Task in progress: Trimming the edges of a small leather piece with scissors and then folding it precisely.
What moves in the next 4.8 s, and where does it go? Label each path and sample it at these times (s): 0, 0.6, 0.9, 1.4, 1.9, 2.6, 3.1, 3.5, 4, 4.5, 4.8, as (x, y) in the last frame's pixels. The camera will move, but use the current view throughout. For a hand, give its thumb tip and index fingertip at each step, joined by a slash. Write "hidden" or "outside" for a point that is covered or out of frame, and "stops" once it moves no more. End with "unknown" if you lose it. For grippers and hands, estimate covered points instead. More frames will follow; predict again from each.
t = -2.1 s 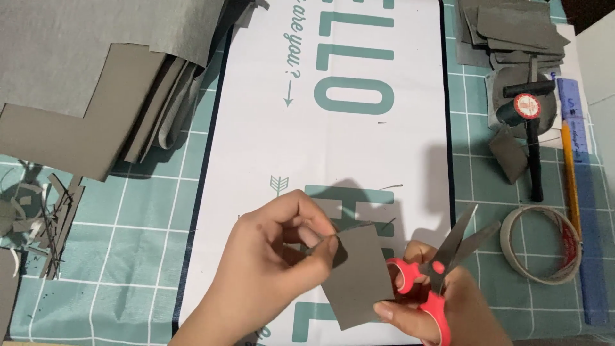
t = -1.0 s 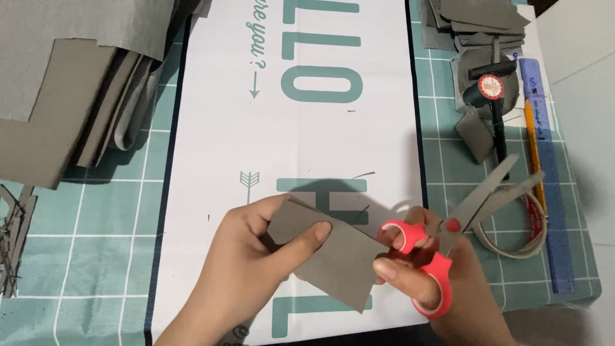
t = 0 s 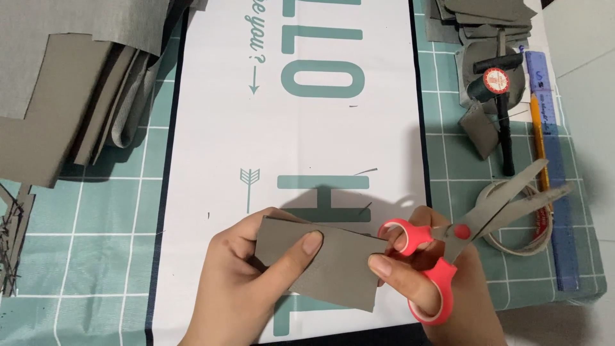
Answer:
red-handled scissors: (457, 235) (419, 249) (422, 250) (453, 258) (383, 305) (386, 311) (389, 309) (387, 305) (387, 307) (391, 315) (390, 313)
small layered gray leather rectangle: (320, 262) (333, 298) (338, 312) (332, 293) (329, 287) (323, 286) (332, 289) (330, 289) (333, 292) stops
left hand: (316, 236)/(315, 249) (338, 274)/(331, 277) (350, 274)/(340, 271) (335, 258)/(338, 256) (326, 249)/(325, 244) (318, 246)/(322, 255) (326, 253)/(325, 248) (330, 251)/(322, 250) (332, 258)/(326, 253) (329, 255)/(327, 253) (332, 253)/(329, 251)
right hand: (380, 258)/(396, 258) (366, 281)/(393, 283) (366, 287)/(388, 276) (377, 289)/(402, 274) (368, 305)/(356, 296) (374, 317)/(378, 315) (378, 319)/(368, 309) (370, 333)/(379, 323) (354, 316)/(359, 312) (385, 311)/(394, 312) (380, 314)/(387, 313)

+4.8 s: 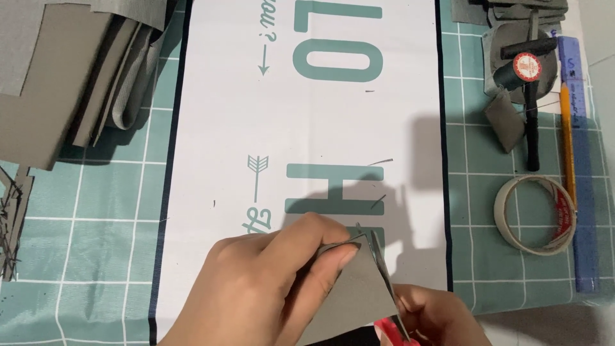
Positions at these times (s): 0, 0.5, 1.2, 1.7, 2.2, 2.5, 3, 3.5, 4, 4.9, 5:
red-handled scissors: (394, 308) (400, 300) (395, 309) (480, 270) (475, 275) (455, 271) (463, 272) (463, 274) (460, 273) (416, 291) (457, 269)
small layered gray leather rectangle: (346, 293) (349, 292) (343, 290) (350, 302) (342, 295) (352, 281) (348, 288) (349, 289) (360, 289) (352, 303) (361, 304)
left hand: (343, 254)/(340, 251) (346, 253)/(342, 250) (337, 251)/(333, 246) (350, 265)/(346, 259) (348, 258)/(344, 258) (345, 252)/(339, 252) (352, 247)/(348, 250) (352, 248)/(344, 254) (350, 246)/(343, 248) (341, 258)/(336, 256) (357, 262)/(348, 262)
right hand: (383, 309)/(391, 308) (390, 317)/(396, 307) (401, 311)/(416, 330) (460, 256)/(464, 280) (383, 293)/(411, 283) (372, 294)/(415, 278) (373, 288)/(416, 278) (373, 292)/(417, 287) (372, 292)/(416, 280) (382, 318)/(395, 294) (389, 315)/(392, 289)

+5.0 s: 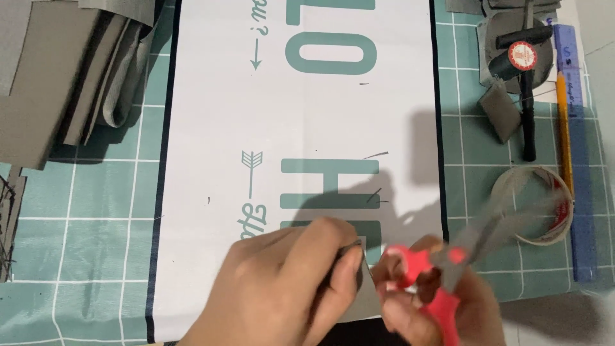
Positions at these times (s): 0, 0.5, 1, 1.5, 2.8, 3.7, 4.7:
red-handled scissors: (455, 259) (457, 271) (453, 266) (405, 280) (387, 297) (392, 305) (389, 309)
small layered gray leather rectangle: (357, 293) (343, 280) (341, 279) (335, 274) (336, 265) (339, 268) (334, 273)
left hand: (353, 252)/(345, 252) (371, 270)/(342, 253) (363, 279)/(357, 254) (350, 282)/(357, 231) (356, 272)/(365, 197) (360, 285)/(372, 208) (359, 286)/(371, 207)
right hand: (387, 306)/(390, 280) (370, 296)/(401, 291) (372, 296)/(404, 291) (397, 268)/(403, 313) (379, 325)/(374, 307) (396, 314)/(397, 304) (394, 314)/(401, 313)

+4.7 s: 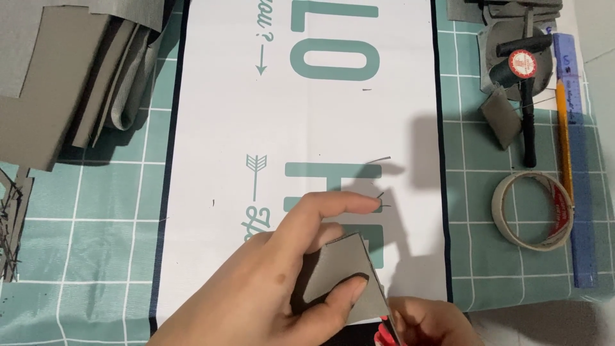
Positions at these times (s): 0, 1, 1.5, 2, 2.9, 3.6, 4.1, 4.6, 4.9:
red-handled scissors: (388, 312) (388, 303) (396, 270) (439, 217) (442, 175) (431, 33) (373, 41) (460, 129) (455, 142)
small layered gray leather rectangle: (336, 274) (348, 290) (345, 283) (290, 289) (250, 303) (280, 318) (253, 201) (213, 237) (213, 237)
bunch of thin leather trimmings: (380, 160) (380, 160) (380, 160) (380, 160) (380, 160) (380, 160) (380, 160) (382, 151) (371, 185)
left hand: (361, 287)/(372, 209) (372, 299)/(382, 209) (369, 292)/(380, 201) (304, 276)/(307, 201) (259, 250)/(224, 179) (293, 252)/(285, 188) (262, 191)/(261, 170) (388, 185)/(402, 129) (390, 249)/(402, 197)
right hand: (393, 317)/(401, 316) (367, 334)/(355, 317) (376, 308)/(383, 307) (415, 266)/(426, 246) (443, 222)/(462, 206) (413, 91)/(425, 80) (383, 102)/(402, 94) (466, 178)/(472, 171) (464, 191)/(470, 182)

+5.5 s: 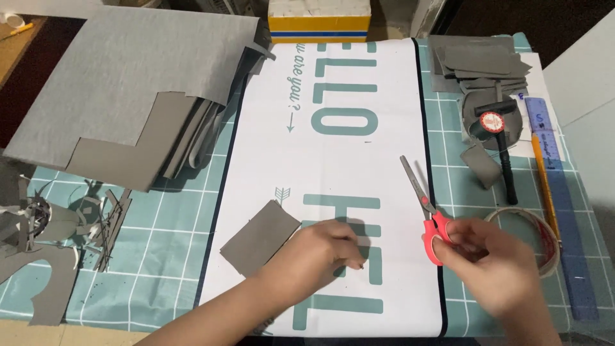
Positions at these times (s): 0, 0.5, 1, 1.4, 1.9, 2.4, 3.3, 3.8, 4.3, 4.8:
red-handled scissors: (428, 207) (424, 209) (404, 218) (396, 220) (399, 226) (392, 229) (465, 233) (563, 197) (528, 201) (528, 201)
small layered gray leather rectangle: (259, 239) (259, 239) (259, 239) (259, 239) (259, 239) (259, 239) (274, 231) (275, 233) (270, 262) (293, 265)
bunch of thin leather trimmings: (360, 266) (227, 246) (86, 225) hidden hidden hidden hidden hidden hidden hidden
thin leather sliver: (339, 254) (339, 254) (339, 254) (339, 254) (335, 264) (125, 218) hidden hidden hidden hidden
left hand: (342, 259)/(358, 266) (271, 220)/(288, 224) (81, 237)/(83, 226) (300, 256)/(314, 241) (334, 247)/(334, 255) (126, 225)/(132, 215) (298, 248)/(274, 212) (281, 249)/(262, 223) (281, 251)/(273, 243) (298, 276)/(311, 283)
right hand: (437, 244)/(447, 236) (437, 246)/(446, 238) (424, 250)/(433, 245) (420, 253)/(430, 247) (419, 258)/(428, 255) (413, 261)/(421, 258) (469, 265)/(475, 248) (567, 226)/(588, 229) (535, 191)/(538, 195) (349, 270)/(342, 270)

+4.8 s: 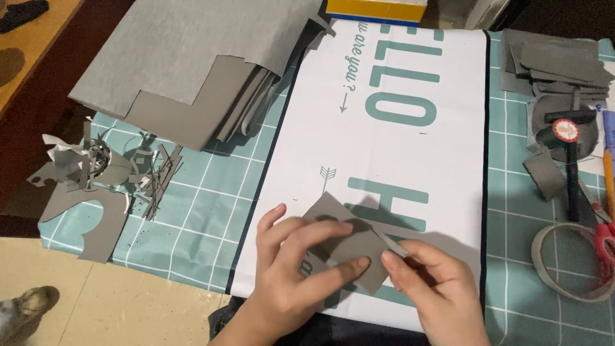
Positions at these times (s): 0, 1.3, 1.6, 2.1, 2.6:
small layered gray leather rectangle: (344, 242) (391, 263) (401, 257) (408, 255) (452, 253)
orange-handled scissors: hidden (265, 202) (262, 203) (327, 219) (397, 208)
left hand: (353, 253)/(366, 262) (359, 262)/(364, 232) (304, 228)/(292, 194) (344, 276)/(347, 231) (403, 233)/(431, 215)
right hand: (390, 258)/(381, 257) (413, 270)/(407, 262) (425, 266)/(416, 256) (433, 263)/(421, 258) (476, 266)/(472, 248)

